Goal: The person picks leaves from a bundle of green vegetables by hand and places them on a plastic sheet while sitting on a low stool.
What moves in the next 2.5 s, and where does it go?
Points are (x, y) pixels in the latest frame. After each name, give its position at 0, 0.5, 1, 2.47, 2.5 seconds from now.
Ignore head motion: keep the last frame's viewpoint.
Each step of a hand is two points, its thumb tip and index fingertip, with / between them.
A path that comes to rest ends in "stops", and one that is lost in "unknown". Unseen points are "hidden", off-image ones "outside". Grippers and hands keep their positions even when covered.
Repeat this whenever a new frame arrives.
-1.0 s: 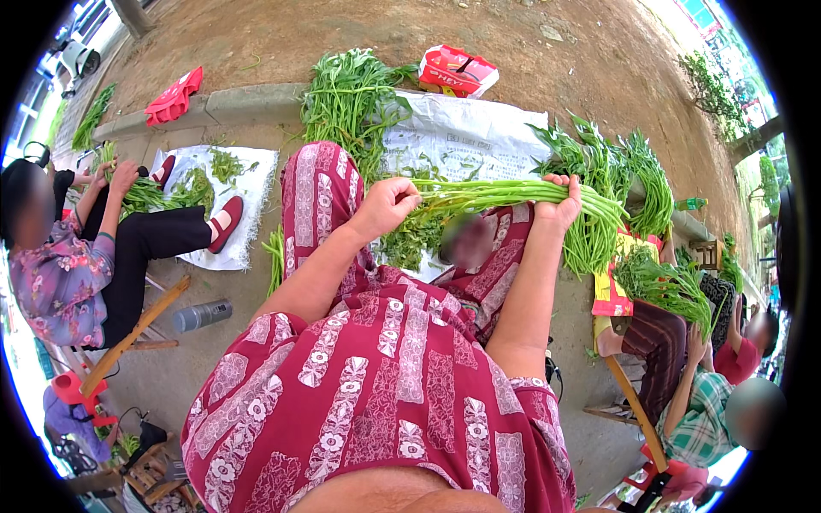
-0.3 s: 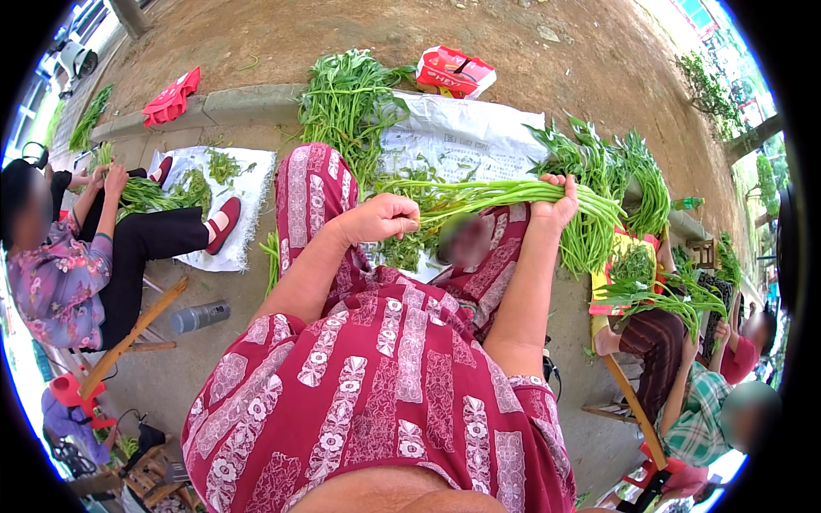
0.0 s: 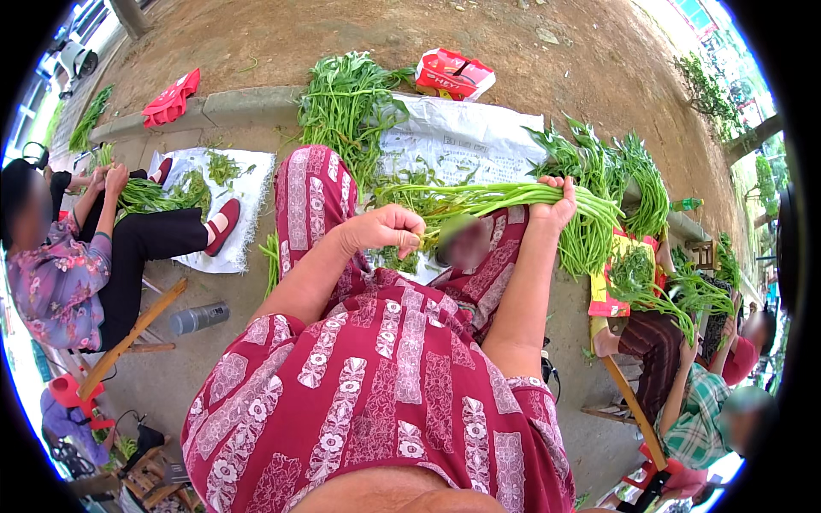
left hand: (419, 244)/(409, 247) (417, 238)/(410, 235) (417, 195)/(408, 188) stops

